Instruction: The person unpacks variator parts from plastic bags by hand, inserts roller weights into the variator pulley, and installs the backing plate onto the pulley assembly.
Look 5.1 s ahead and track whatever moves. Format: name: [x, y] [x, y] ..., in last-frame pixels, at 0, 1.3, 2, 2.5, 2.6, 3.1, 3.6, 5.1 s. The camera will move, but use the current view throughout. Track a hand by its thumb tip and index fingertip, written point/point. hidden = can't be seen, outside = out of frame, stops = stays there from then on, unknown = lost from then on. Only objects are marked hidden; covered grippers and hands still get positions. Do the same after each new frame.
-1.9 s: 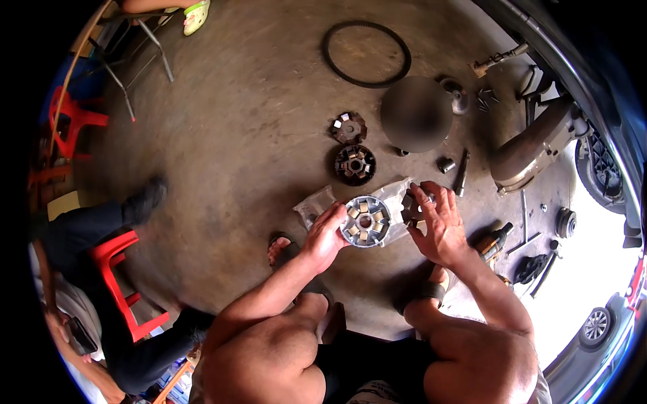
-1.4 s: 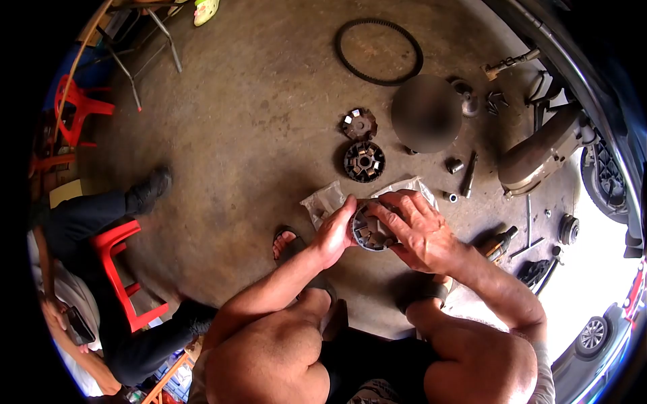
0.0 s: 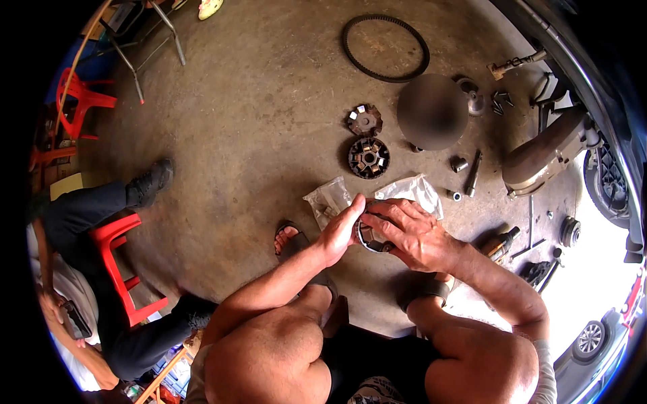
silver variator pulley with rollers: [376, 228] [378, 226] [378, 224] [379, 225] [379, 225] [380, 228] [381, 225] [390, 228]
left hand: [357, 196]/[380, 204] [358, 200]/[377, 204] [381, 230]/[378, 203] [383, 231]/[378, 205] [382, 229]/[378, 205] [382, 225]/[379, 208] [382, 228]/[379, 206] [389, 247]/[392, 197]
right hand: [387, 244]/[369, 216] [395, 249]/[382, 209] [397, 231]/[399, 214] [394, 227]/[396, 219] [394, 227]/[396, 219] [387, 231]/[394, 220] [389, 228]/[396, 218] [408, 223]/[390, 211]

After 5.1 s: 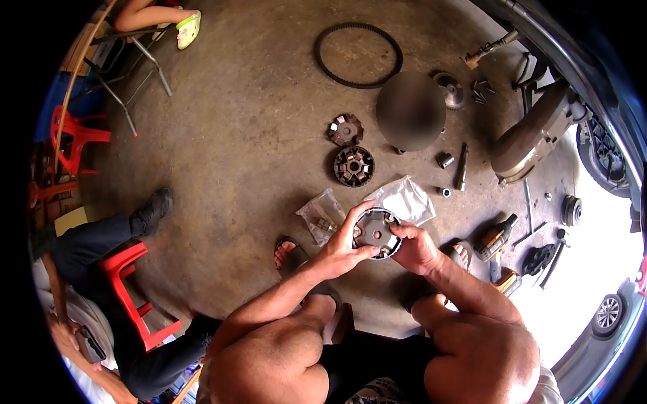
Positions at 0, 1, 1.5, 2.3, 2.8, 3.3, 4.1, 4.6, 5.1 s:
shiny metal sleeve bushing: [445, 192] [445, 192] [445, 192] [445, 192] [445, 192] [445, 192] [446, 192] [405, 206] hidden
left hand: [378, 251]/[375, 203] [386, 258]/[386, 207] [387, 262]/[393, 211] [388, 264]/[392, 215] [387, 264]/[390, 215] [381, 241]/[366, 195] [367, 231]/[360, 215] [373, 231]/[367, 212] [375, 237]/[369, 210]
right hand: [393, 226]/[376, 216] [411, 214]/[386, 211] [413, 214]/[387, 213] [412, 214]/[386, 213] [414, 213]/[385, 213] [412, 205]/[384, 204] [447, 194]/[451, 182] [416, 206]/[411, 199] [392, 224]/[384, 212]

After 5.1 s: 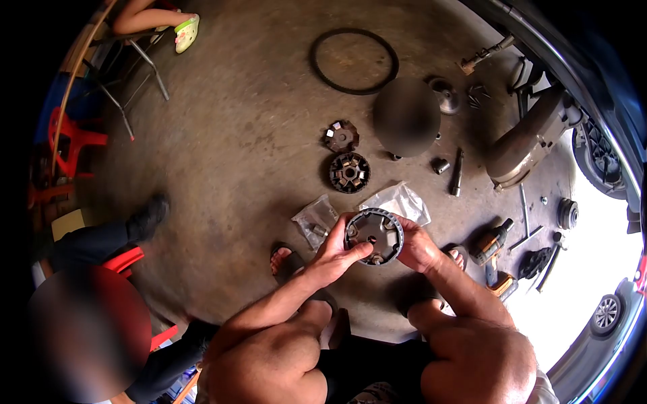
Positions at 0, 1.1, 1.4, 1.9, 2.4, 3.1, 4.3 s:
right hand: [387, 231]/[379, 219] [385, 228]/[370, 222] stops

